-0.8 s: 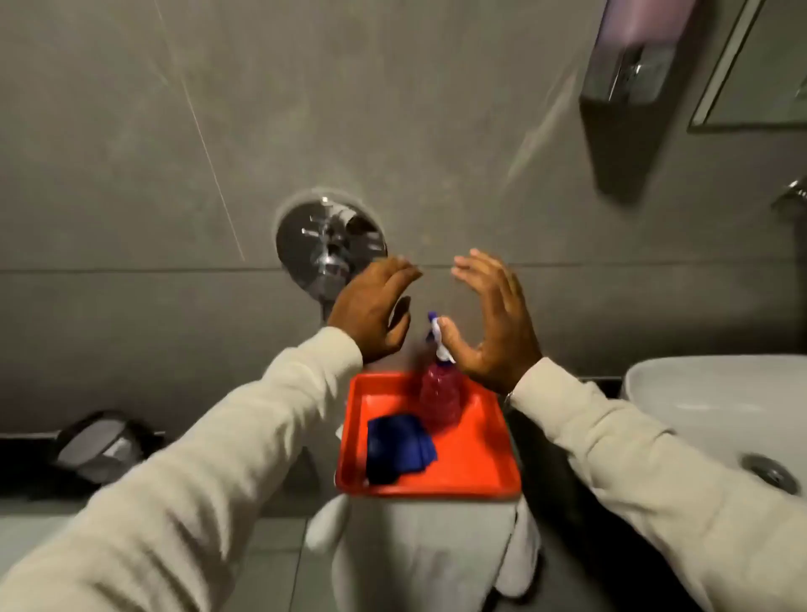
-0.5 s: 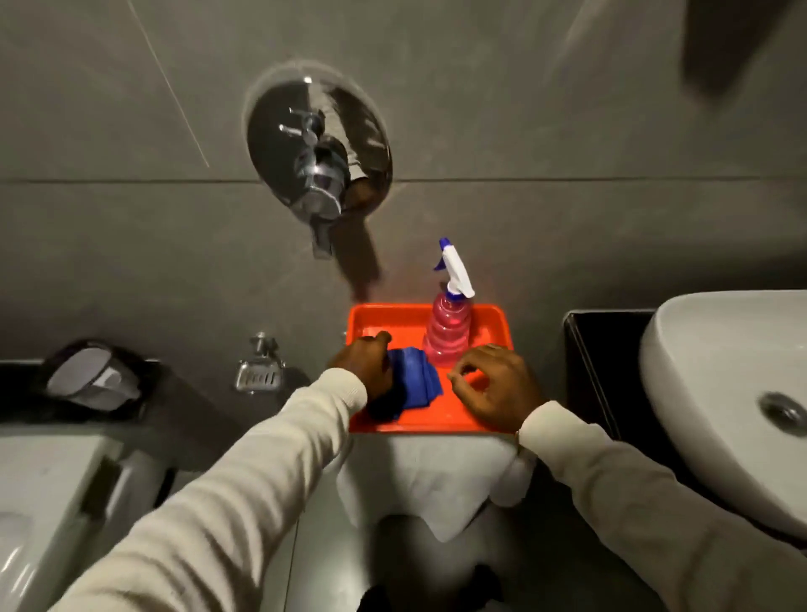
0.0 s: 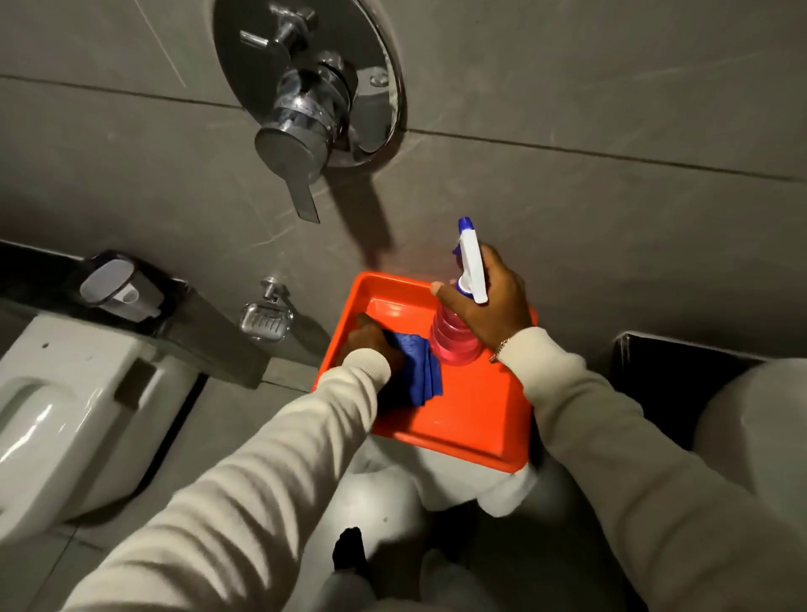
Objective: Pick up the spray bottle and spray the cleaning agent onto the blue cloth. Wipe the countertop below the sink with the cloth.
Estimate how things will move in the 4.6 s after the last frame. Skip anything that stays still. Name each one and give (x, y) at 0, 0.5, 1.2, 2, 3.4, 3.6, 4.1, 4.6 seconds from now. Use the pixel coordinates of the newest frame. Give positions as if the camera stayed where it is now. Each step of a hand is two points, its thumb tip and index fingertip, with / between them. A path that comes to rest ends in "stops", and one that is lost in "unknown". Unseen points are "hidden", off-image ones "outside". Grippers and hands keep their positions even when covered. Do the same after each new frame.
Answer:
pink spray bottle: (460, 313) (471, 307) (545, 402) (551, 385) (447, 324) stops
blue cloth: (412, 370) (393, 351) (372, 344) (382, 346) outside outside outside outside
left hand: (395, 354)/(367, 328) (391, 341)/(398, 332) (371, 323)/(390, 309) (377, 321)/(389, 309) outside outside outside outside
right hand: (437, 288)/(458, 253) (450, 271)/(429, 229) (419, 364)/(414, 319) (469, 326)/(457, 315) outside outside outside outside

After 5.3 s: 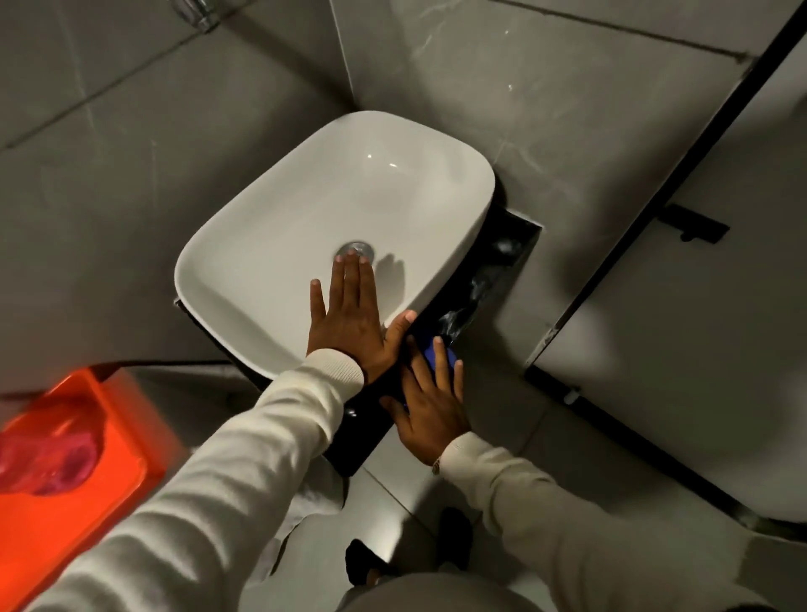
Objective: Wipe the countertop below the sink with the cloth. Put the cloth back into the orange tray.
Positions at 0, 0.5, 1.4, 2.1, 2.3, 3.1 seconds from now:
blue cloth: (436, 362) (462, 317) (512, 240) (508, 237) (517, 230) (198, 496)
left hand: (408, 310)/(361, 256) (423, 292)/(375, 241) (455, 261)/(412, 212) (468, 263)/(416, 216) (464, 251)/(416, 203) (178, 525)/(224, 467)
right hand: (387, 394)/(394, 354) (429, 343)/(439, 310) (489, 255)/(507, 230) (486, 252)/(501, 227) (495, 240)/(511, 222) (196, 558)/(217, 446)

